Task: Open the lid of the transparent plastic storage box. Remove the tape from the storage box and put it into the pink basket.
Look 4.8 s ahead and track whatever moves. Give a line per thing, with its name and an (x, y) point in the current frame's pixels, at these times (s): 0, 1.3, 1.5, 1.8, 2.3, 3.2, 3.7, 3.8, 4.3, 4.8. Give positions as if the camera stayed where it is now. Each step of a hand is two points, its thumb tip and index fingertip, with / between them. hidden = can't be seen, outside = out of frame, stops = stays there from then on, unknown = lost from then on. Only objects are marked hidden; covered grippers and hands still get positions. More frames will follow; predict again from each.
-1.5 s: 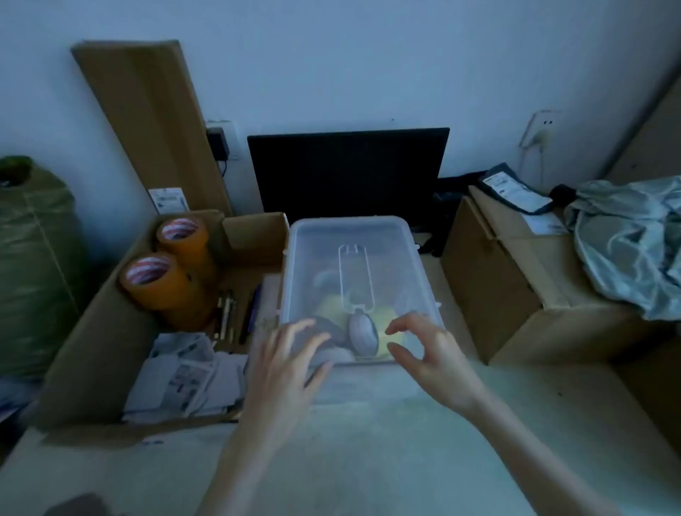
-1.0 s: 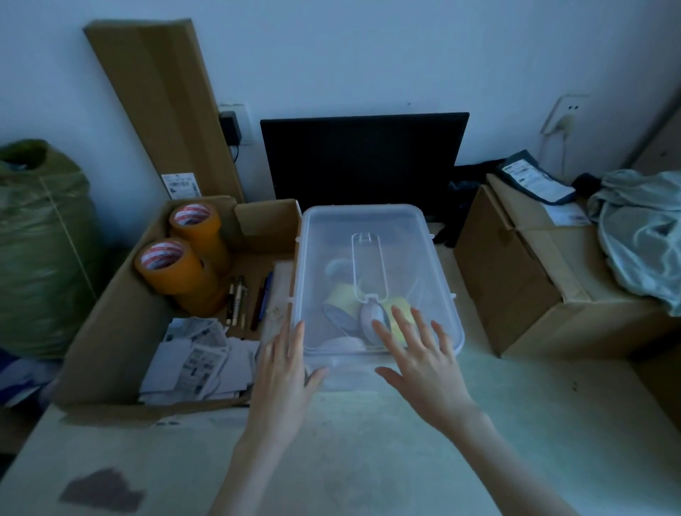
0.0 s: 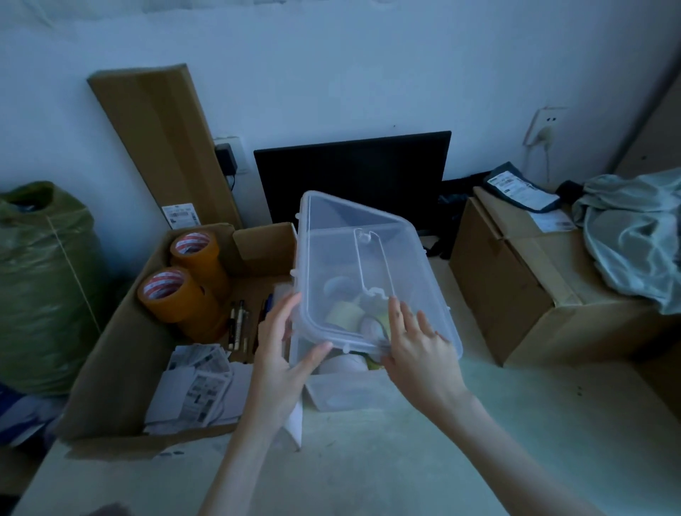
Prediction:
transparent plastic box lid: (367, 275) (483, 297) (484, 290) stops
glossy yellow tape roll: (379, 325) (379, 325) (379, 325) (379, 325) (384, 340) (412, 285) (464, 314) (500, 341) outside outside
pale yellow tape roll: (344, 318) (344, 318) (344, 318) (344, 318) (344, 318) (351, 324) (382, 302) (406, 321) outside outside
left hand: (328, 343)/(300, 291) (343, 352)/(341, 338) (344, 351)/(343, 335) (338, 352)/(340, 346) (334, 342)/(336, 319) (344, 331)/(352, 300) (376, 309)/(360, 295) (399, 327)/(384, 315) outside/(548, 505) outside
right hand: (392, 346)/(400, 305) (464, 386)/(469, 406) (470, 342)/(472, 356) (388, 307)/(396, 290) (379, 335)/(392, 299) (408, 302)/(434, 266) (466, 340)/(510, 314) (500, 369)/(553, 348) outside outside

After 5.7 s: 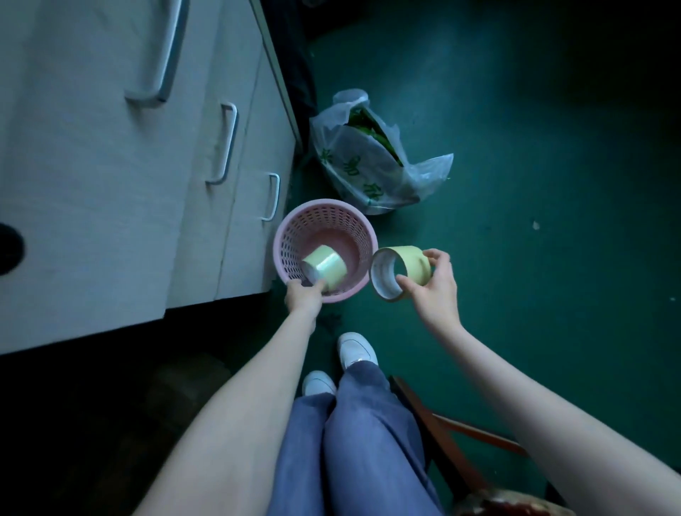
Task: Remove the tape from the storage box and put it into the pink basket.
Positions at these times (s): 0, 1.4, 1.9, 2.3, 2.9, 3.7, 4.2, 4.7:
glossy yellow tape roll: (400, 271) (331, 247) stops
left hand: (323, 282)/(312, 286) (141, 510)/outside unknown
right hand: (399, 276)/(422, 254) (409, 423)/(379, 404) unknown

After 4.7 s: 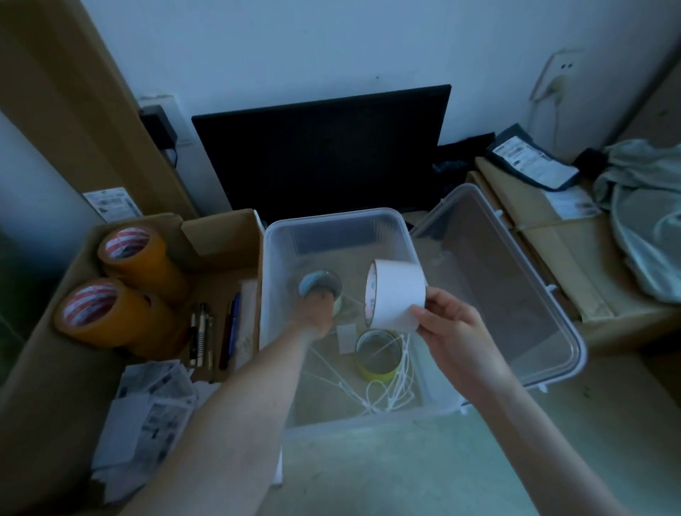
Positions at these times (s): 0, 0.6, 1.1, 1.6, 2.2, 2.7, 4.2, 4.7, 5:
white tape roll: (395, 296) (399, 303) (405, 334) (507, 453) outside outside outside outside outside
cream translucent tape roll: (320, 291) (321, 278) (321, 340) (399, 443) outside outside outside stops
left hand: (323, 309)/(326, 294) (324, 289)/(322, 273) (325, 374)/(327, 349) (403, 506)/(407, 456) outside outside outside outside outside
right hand: (411, 311)/(404, 298) (414, 315)/(407, 299) (422, 351)/(417, 337) (532, 496)/(522, 459) outside outside outside outside outside

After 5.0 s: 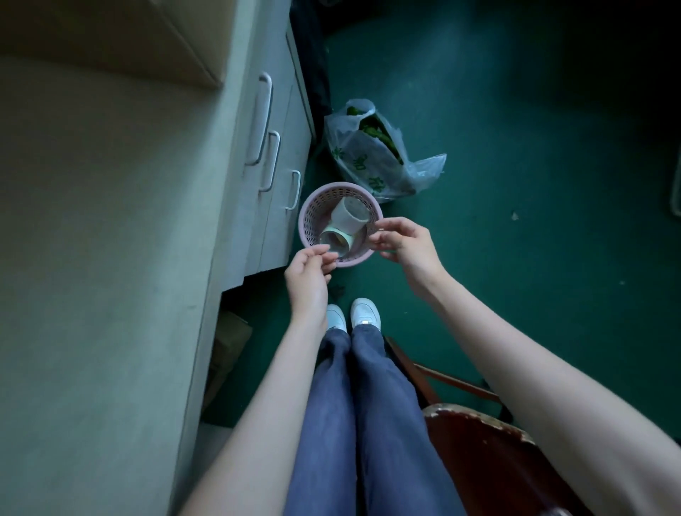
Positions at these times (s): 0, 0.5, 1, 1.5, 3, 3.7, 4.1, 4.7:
left hand: (317, 260)/(329, 250) (251, 358)/(278, 347) outside unknown
right hand: (382, 241)/(376, 228) (404, 325)/(389, 315) outside unknown

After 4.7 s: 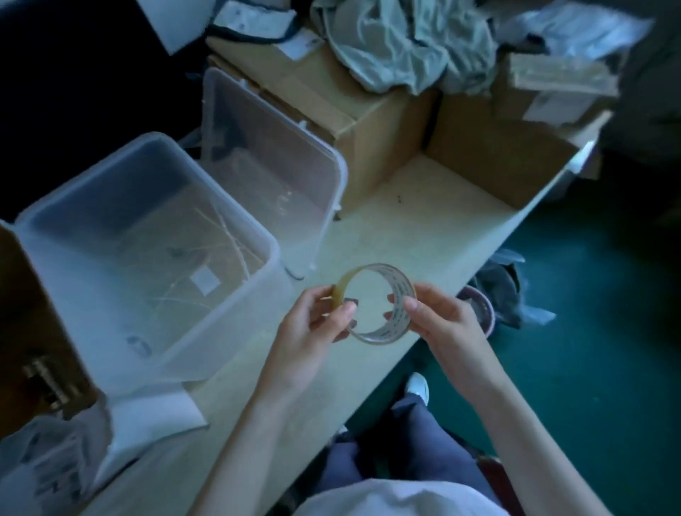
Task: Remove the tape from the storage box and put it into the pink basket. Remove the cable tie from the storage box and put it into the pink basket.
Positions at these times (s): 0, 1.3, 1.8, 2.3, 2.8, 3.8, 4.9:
thin dark yellow tape roll: (375, 303) (465, 307) (448, 305) (448, 305) (448, 305) hidden hidden
bunch of white cable ties: (234, 245) (234, 245) (234, 245) (234, 245) (234, 245) (234, 245) (267, 271)
left hand: (351, 304)/(351, 292) (464, 302)/(460, 307) (454, 312)/(450, 317) (489, 311)/(499, 310) (475, 280)/(493, 283) (127, 319)/(142, 310) (105, 310)/(129, 307)
right hand: (402, 301)/(389, 290) (494, 324)/(491, 323) (502, 335)/(498, 331) (530, 328)/(528, 320) (544, 285)/(539, 280) (202, 257)/(181, 254) (214, 264)/(216, 259)

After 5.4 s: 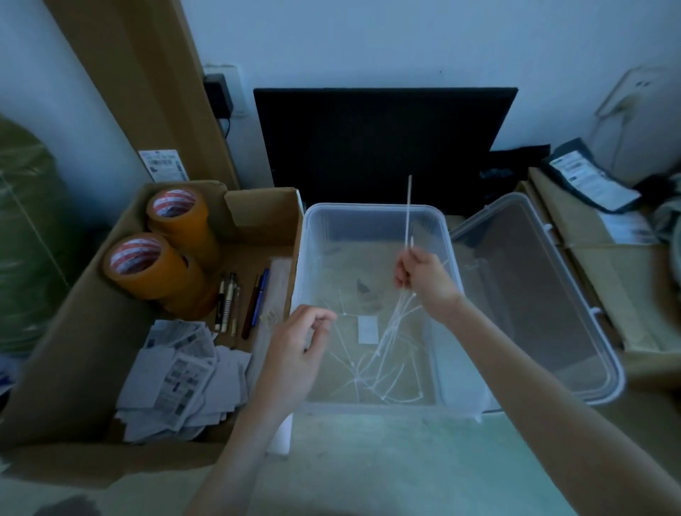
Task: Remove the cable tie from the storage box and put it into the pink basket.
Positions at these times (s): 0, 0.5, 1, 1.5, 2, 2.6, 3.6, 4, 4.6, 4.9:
bunch of white cable ties: (405, 282) (438, 252) (438, 252) (417, 273) (387, 265) (273, 261) (354, 268) (311, 269) (324, 272) (335, 275)
left hand: (326, 322)/(338, 320) (406, 311)/(400, 287) (406, 302)/(424, 309) (382, 296)/(372, 317) (319, 263)/(326, 283) (289, 241)/(294, 247) (331, 225)/(349, 258) (307, 210)/(331, 213) (314, 195)/(336, 217) (310, 202)/(328, 223)
right hand: (405, 259)/(399, 269) (456, 209)/(452, 218) (460, 212)/(460, 219) (467, 231)/(461, 240) (468, 249)/(455, 256) (505, 234)/(487, 240) (445, 246)/(443, 249) (406, 265)/(399, 246) (355, 307)/(329, 294) (340, 293)/(334, 305)

